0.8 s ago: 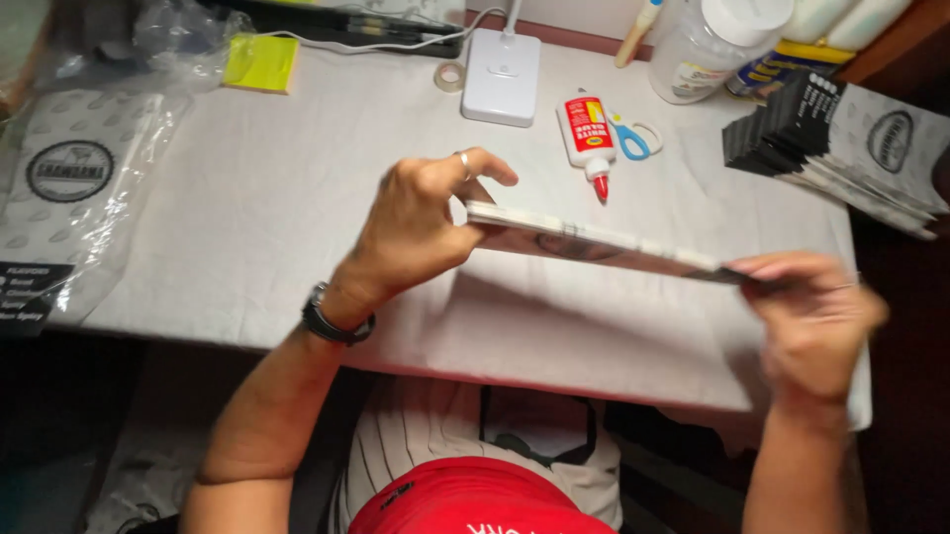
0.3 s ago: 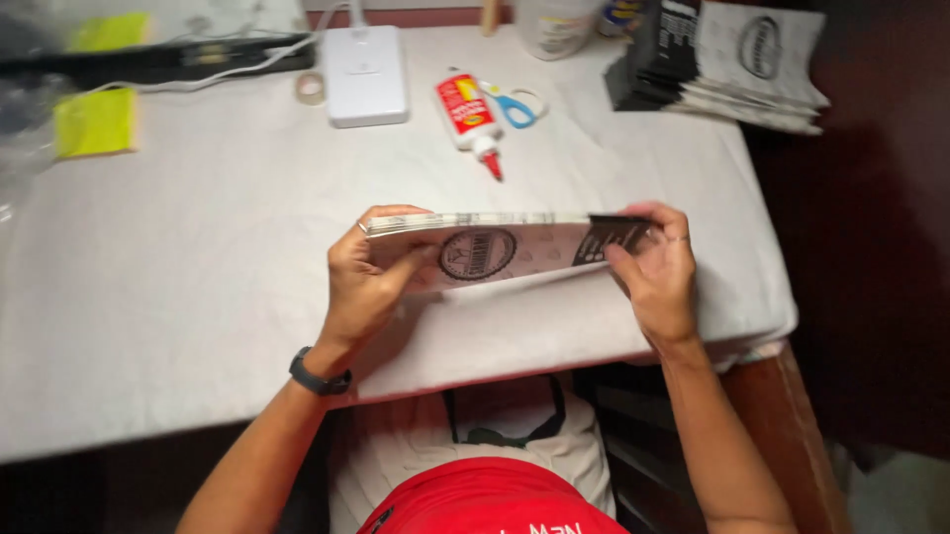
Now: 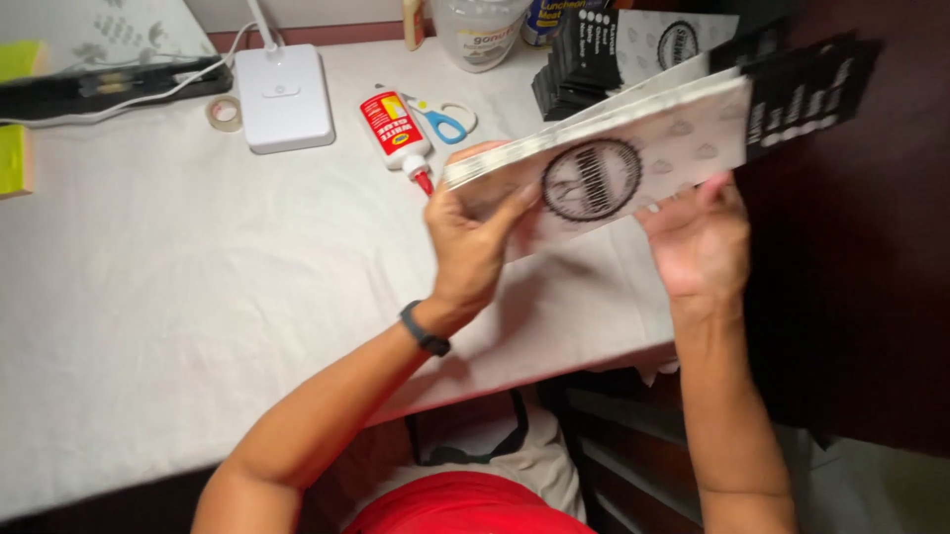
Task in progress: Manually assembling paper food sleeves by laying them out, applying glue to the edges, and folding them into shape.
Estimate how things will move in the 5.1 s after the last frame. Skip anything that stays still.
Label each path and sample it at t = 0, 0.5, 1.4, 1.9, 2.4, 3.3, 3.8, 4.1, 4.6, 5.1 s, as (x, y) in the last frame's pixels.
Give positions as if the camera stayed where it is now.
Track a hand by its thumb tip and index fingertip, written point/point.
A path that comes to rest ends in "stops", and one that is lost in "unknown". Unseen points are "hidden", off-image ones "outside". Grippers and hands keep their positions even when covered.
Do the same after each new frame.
thin stack of printed paper sleeves: (653, 156) (763, 78) (635, 72) hidden hidden hidden hidden hidden hidden hidden
thick stack of black and white paper sleeves: (631, 56) (631, 56) (631, 56) (651, 96) (481, 296) (408, 225) (398, 235) (406, 226) (429, 206) (358, 249)
left hand: (537, 181)/(505, 159) (618, 129)/(559, 95) (594, 79)/(562, 74) (620, 69)/(625, 42) (460, 251)/(379, 249) (368, 316)/(310, 205) (374, 336)/(266, 216) (393, 316)/(269, 204) (379, 318)/(261, 202) (335, 384)/(185, 257)
right hand: (717, 178)/(711, 182) (811, 1)/outside (631, 85)/(608, 39) (648, 124)/(626, 54) (450, 226)/(482, 228) (414, 270)/(408, 237) (423, 300)/(440, 220) (415, 272)/(428, 214) (402, 282)/(430, 199) (376, 321)/(405, 279)

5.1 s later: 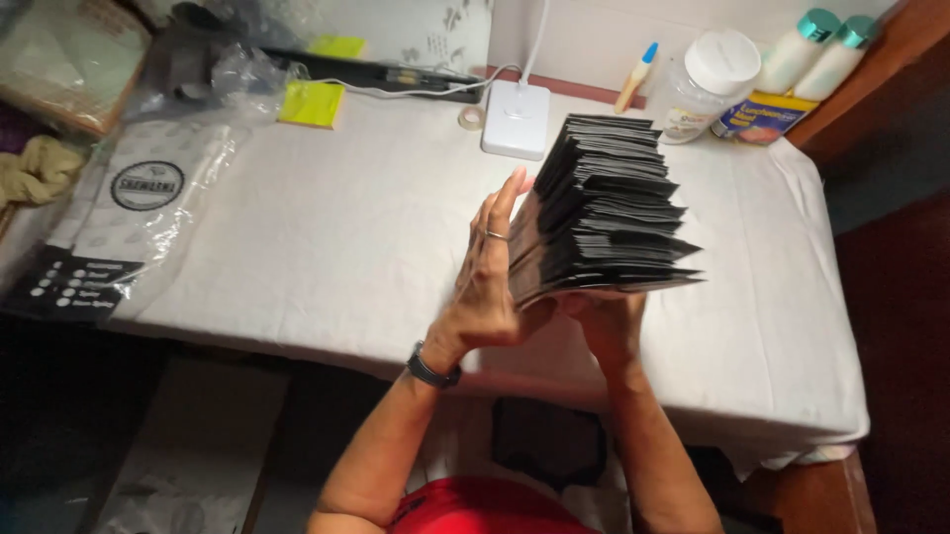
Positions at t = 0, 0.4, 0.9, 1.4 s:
thick stack of black and white paper sleeves: (601, 215) (599, 209) (605, 200) (602, 196)
left hand: (562, 300)/(520, 172) (560, 298)/(532, 161) (580, 285)/(526, 155) (582, 278)/(527, 152)
right hand: (540, 296)/(571, 273) (562, 302)/(605, 211) (586, 338)/(679, 113) (612, 302)/(691, 14)

